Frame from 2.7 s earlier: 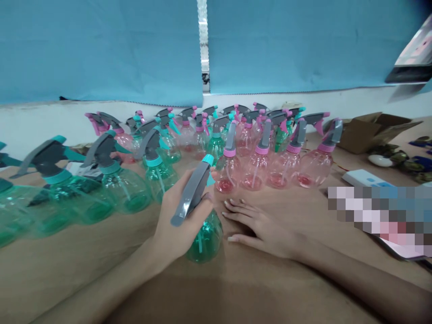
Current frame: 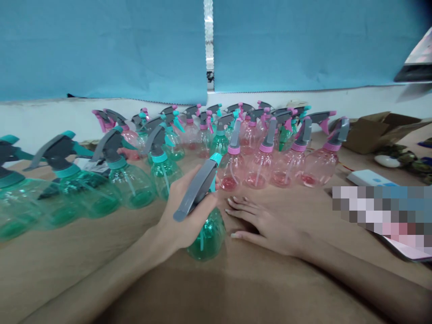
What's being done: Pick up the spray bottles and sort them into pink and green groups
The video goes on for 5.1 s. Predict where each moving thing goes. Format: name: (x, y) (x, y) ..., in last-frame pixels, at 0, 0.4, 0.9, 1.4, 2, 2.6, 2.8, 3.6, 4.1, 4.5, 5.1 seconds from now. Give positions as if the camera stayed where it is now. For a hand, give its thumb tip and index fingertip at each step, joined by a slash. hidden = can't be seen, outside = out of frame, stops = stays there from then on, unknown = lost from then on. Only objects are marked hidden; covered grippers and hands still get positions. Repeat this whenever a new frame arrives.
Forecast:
green spray bottle: (205, 220) (207, 218) (207, 220) (208, 222) (201, 202) (197, 174) (196, 172) (196, 167) stops
pink spray bottle: (232, 165) (232, 165) (232, 165) (232, 165) (232, 165) (232, 165) (232, 165) (232, 165) (228, 167) (231, 182) (223, 226)
left hand: (212, 194)/(215, 194) (211, 195)/(214, 191) (214, 192)/(218, 187) (221, 185)/(219, 168) (188, 236)/(187, 213) (193, 245)/(196, 224) (193, 246)/(197, 225) (194, 243)/(197, 223) (193, 243)/(197, 225) (197, 229)/(199, 214) (242, 194)/(237, 173)
right hand: (236, 239)/(225, 209) (236, 239)/(226, 210) (236, 242)/(226, 208) (206, 263)/(217, 205) (195, 216)/(211, 190) (191, 179)/(206, 161) (190, 178)/(206, 159) (228, 166)/(241, 151) (219, 169)/(235, 159) (221, 188)/(240, 178) (198, 254)/(226, 204)

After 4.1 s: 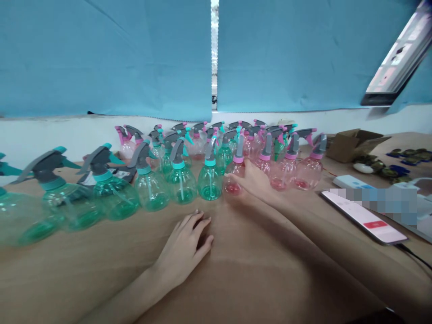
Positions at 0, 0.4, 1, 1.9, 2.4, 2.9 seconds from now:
pink spray bottle: (236, 172) (240, 183) (239, 213) (230, 209) (224, 206) (225, 205)
left hand: (210, 236)/(211, 222) (214, 223)/(213, 212) (253, 188)/(247, 173) unknown
right hand: (228, 174)/(240, 166) (232, 188)/(246, 181) (221, 236)/(238, 200) (245, 229)/(238, 209) (247, 231)/(237, 208) (248, 231)/(237, 207)

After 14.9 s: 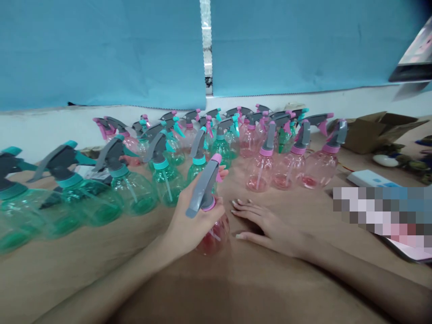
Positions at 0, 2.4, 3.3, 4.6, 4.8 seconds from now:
pink spray bottle: (210, 217) (209, 219) (234, 214) (236, 191) (233, 184)
left hand: (219, 198)/(225, 168) (212, 201)/(221, 179) (241, 188)/(239, 160) (223, 200)/(215, 173) (200, 221)/(200, 207)
right hand: (240, 239)/(231, 211) (241, 239)/(231, 211) (245, 250)/(237, 200) (228, 206)/(235, 176) (225, 197)/(234, 172)

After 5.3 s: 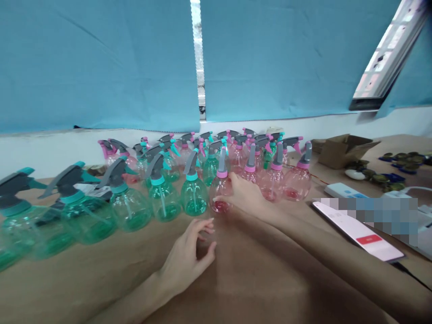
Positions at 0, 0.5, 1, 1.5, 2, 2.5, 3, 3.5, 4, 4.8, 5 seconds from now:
pink spray bottle: (249, 176) (249, 176) (249, 176) (248, 179) (261, 209) (256, 235) (215, 232) (202, 228) (205, 224) stops
left hand: (209, 243)/(213, 224) (209, 240)/(213, 221) (207, 233)/(209, 217) (207, 236)/(209, 220) (214, 230)/(218, 224) (267, 218)/(257, 189) (221, 210)/(222, 194) (211, 211)/(209, 207) (213, 209)/(215, 193) stops
right hand: (216, 197)/(228, 183) (221, 196)/(230, 172) (255, 188)/(260, 171) (242, 182)/(254, 172) (251, 218)/(268, 205) (240, 254)/(251, 225) (205, 276)/(213, 226) (239, 227)/(237, 212) (238, 232)/(235, 209) stops

